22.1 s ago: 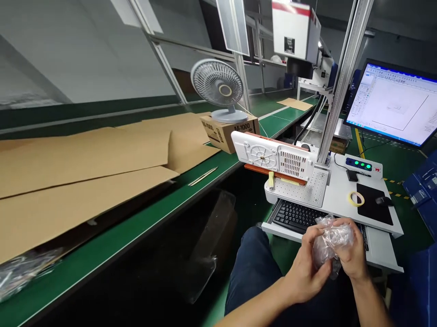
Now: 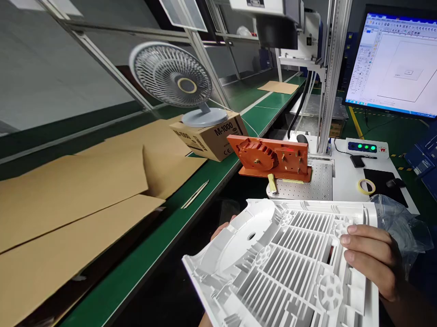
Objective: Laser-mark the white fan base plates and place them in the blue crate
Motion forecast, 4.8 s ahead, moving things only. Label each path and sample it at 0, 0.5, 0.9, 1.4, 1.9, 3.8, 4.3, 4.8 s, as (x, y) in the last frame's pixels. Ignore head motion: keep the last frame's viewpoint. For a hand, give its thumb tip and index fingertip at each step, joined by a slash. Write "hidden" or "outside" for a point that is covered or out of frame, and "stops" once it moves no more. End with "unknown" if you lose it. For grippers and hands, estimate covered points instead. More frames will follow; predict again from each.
white fan base plate: hidden (278, 218) (259, 181) (258, 160) (260, 158) (261, 154) (260, 153) (260, 157)
clear plastic bag: hidden (396, 241) (377, 233) (357, 223) (339, 217) (352, 232) (357, 234) (372, 235)

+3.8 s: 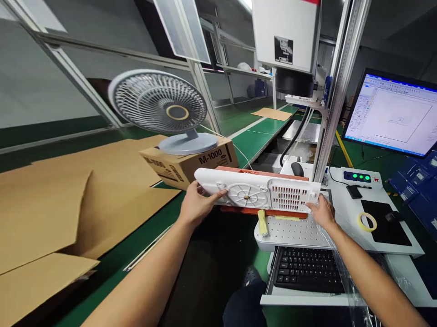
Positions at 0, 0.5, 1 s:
clear plastic bag: (365, 286) (372, 291) (395, 296)
right hand: (309, 203)/(315, 199) (310, 201)/(313, 198) (355, 221)/(355, 221)

